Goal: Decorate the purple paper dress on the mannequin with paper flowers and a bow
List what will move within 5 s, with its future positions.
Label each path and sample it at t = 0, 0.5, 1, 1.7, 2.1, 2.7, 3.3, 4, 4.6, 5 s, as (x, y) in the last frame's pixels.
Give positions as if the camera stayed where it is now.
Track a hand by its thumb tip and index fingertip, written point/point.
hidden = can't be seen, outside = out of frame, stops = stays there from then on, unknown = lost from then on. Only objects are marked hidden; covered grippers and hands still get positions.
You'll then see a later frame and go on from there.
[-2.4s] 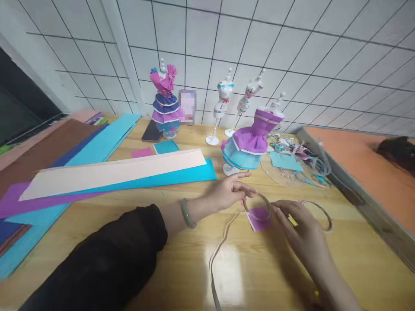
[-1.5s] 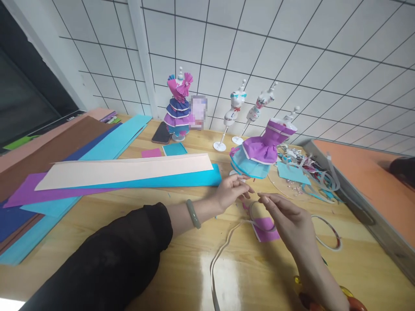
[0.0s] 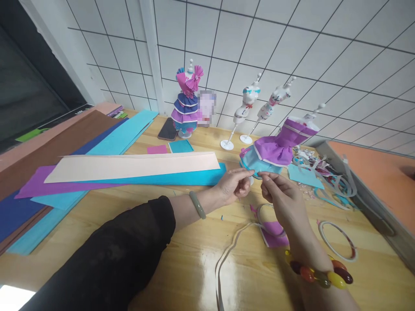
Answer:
pink paper flower: hidden hidden hidden hidden hidden hidden (224, 177) (229, 184) (242, 189) (244, 190)
pink paper flower: hidden hidden hidden hidden hidden hidden (221, 177) (219, 186) (232, 188) (234, 196)
long teal paper strip: (170, 180) (170, 180) (170, 180) (170, 180) (146, 180) (145, 179) (138, 179) (144, 179) (152, 180) (152, 180)
left hand: (255, 172)/(249, 180) (255, 173)/(249, 182) (255, 171)/(247, 183) (249, 177)/(237, 181) (212, 182)/(209, 182) (206, 176)/(206, 181) (204, 169)/(204, 168) (207, 173)/(209, 173) (235, 197)/(248, 184) (238, 198)/(246, 192)
right hand: (263, 176)/(259, 176) (262, 173)/(260, 179) (262, 173)/(263, 183) (266, 186)/(261, 198) (237, 201)/(238, 211) (234, 200)/(230, 205) (229, 185)/(227, 186) (232, 185)/(237, 196) (247, 194)/(247, 197) (249, 195)/(247, 198)

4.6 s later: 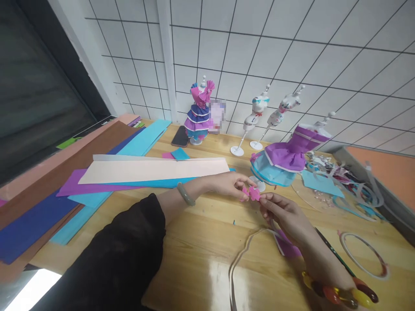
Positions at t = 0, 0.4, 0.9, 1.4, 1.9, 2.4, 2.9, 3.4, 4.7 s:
pink paper flower: (254, 194) (256, 195) (259, 195) (256, 196) (252, 198) (256, 196) (260, 192) (264, 206) (269, 178)
pink paper flower: (245, 192) (247, 198) (238, 203) stops
long teal paper strip: (165, 183) (165, 183) (165, 183) (165, 183) (167, 183) (166, 188) (183, 188) stops
left hand: (247, 201)/(260, 189) (251, 202)/(258, 197) (248, 200)/(253, 197) (234, 192)/(234, 196) (221, 181)/(225, 187) (247, 200)/(244, 190) (259, 195)/(257, 197) (265, 204)/(267, 206) (267, 179)/(267, 182)
right hand: (260, 198)/(259, 202) (262, 200)/(259, 203) (266, 200)/(263, 204) (262, 200)/(260, 205) (261, 203)/(258, 207) (264, 202)/(260, 205) (270, 198)/(262, 199) (269, 202)/(263, 192) (275, 179)/(274, 179)

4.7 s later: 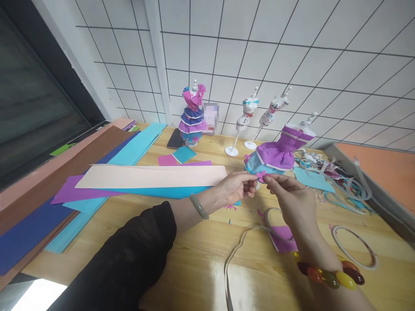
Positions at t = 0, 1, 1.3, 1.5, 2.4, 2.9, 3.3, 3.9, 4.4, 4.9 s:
double-sided tape roll with trailing strip: (276, 224) (276, 224) (276, 224) (276, 224) (282, 221) (293, 213) (287, 216) (284, 219) (287, 218) (288, 217)
left hand: (259, 178)/(259, 181) (256, 175)/(255, 180) (255, 178)/(250, 183) (263, 187)/(261, 191) (273, 210)/(267, 218) (279, 222)/(276, 217) (277, 225)/(276, 215) (275, 228)/(270, 214) (278, 221)/(275, 215) (281, 228)/(276, 214)
right hand: (266, 177)/(265, 178) (266, 192)/(259, 176) (304, 195)/(302, 180) (329, 208)/(329, 207) (276, 235)/(271, 233) (285, 233)/(282, 229) (277, 226)/(275, 228) (276, 225)/(270, 229) (280, 227)/(274, 229) (271, 232)/(271, 237)

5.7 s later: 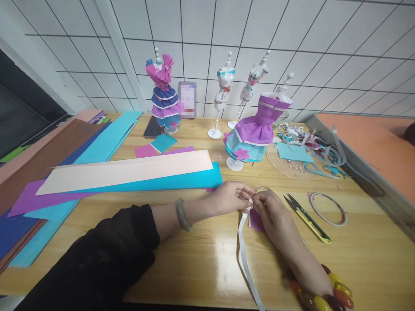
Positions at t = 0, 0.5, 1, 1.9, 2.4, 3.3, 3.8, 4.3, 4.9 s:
double-sided tape roll with trailing strip: (263, 198) (265, 208) (266, 210) (267, 213) (268, 215) (262, 207) (280, 189) (273, 187) hidden
yellow and black thread snips: (307, 218) (307, 218) (307, 218) (272, 213) (267, 210) (269, 215) (293, 197) (276, 187) hidden
left hand: (256, 207)/(258, 197) (256, 214)/(254, 202) (258, 210)/(257, 198) (258, 216)/(260, 202) (255, 217)/(262, 205) (254, 205)/(254, 179) (251, 192)/(253, 181) (252, 188)/(252, 179) (252, 186)/(256, 179)
right hand: (256, 201)/(253, 204) (258, 200)/(255, 199) (293, 204)/(292, 195) (274, 218)/(268, 211) (266, 212)/(262, 206) (259, 222)/(257, 215) (284, 198)/(286, 192) (273, 191)/(273, 184) (253, 179)/(253, 185)

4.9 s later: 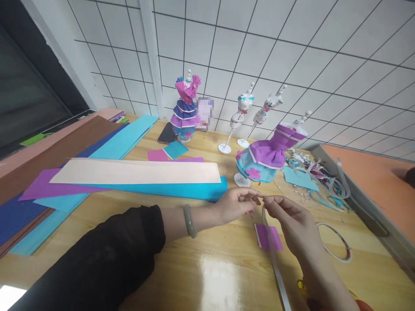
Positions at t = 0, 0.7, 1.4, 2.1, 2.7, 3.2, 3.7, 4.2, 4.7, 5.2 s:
left hand: (262, 206)/(266, 199) (250, 178)/(250, 179) (249, 174)/(248, 180) (257, 175)/(253, 180) (256, 171)/(250, 180) (252, 172)/(248, 182) (250, 170)/(249, 179) (248, 170)/(247, 181) (255, 183)/(255, 185) (256, 176)/(253, 184)
right hand: (265, 199)/(263, 205) (260, 181)/(255, 181) (256, 176)/(252, 179) (257, 177)/(252, 181) (256, 177)/(252, 184) (258, 182)/(254, 179) (262, 179)/(257, 177) (268, 181)/(267, 184) (283, 176)/(283, 193) (278, 178)/(272, 192)

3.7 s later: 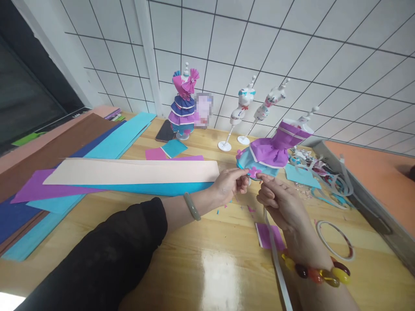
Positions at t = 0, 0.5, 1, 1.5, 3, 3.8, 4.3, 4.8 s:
left hand: (251, 169)/(249, 178) (249, 169)/(248, 180) (256, 183)/(256, 184) (257, 176)/(254, 183) (253, 183)/(251, 185) (250, 177)/(249, 180) (250, 177)/(248, 181) (257, 174)/(249, 182)
right hand: (263, 178)/(258, 176) (269, 180)/(269, 183) (286, 175)/(286, 192) (281, 178)/(274, 191) (289, 179)/(287, 194) (294, 185)/(293, 188) (282, 187)/(280, 187) (289, 180)/(288, 181)

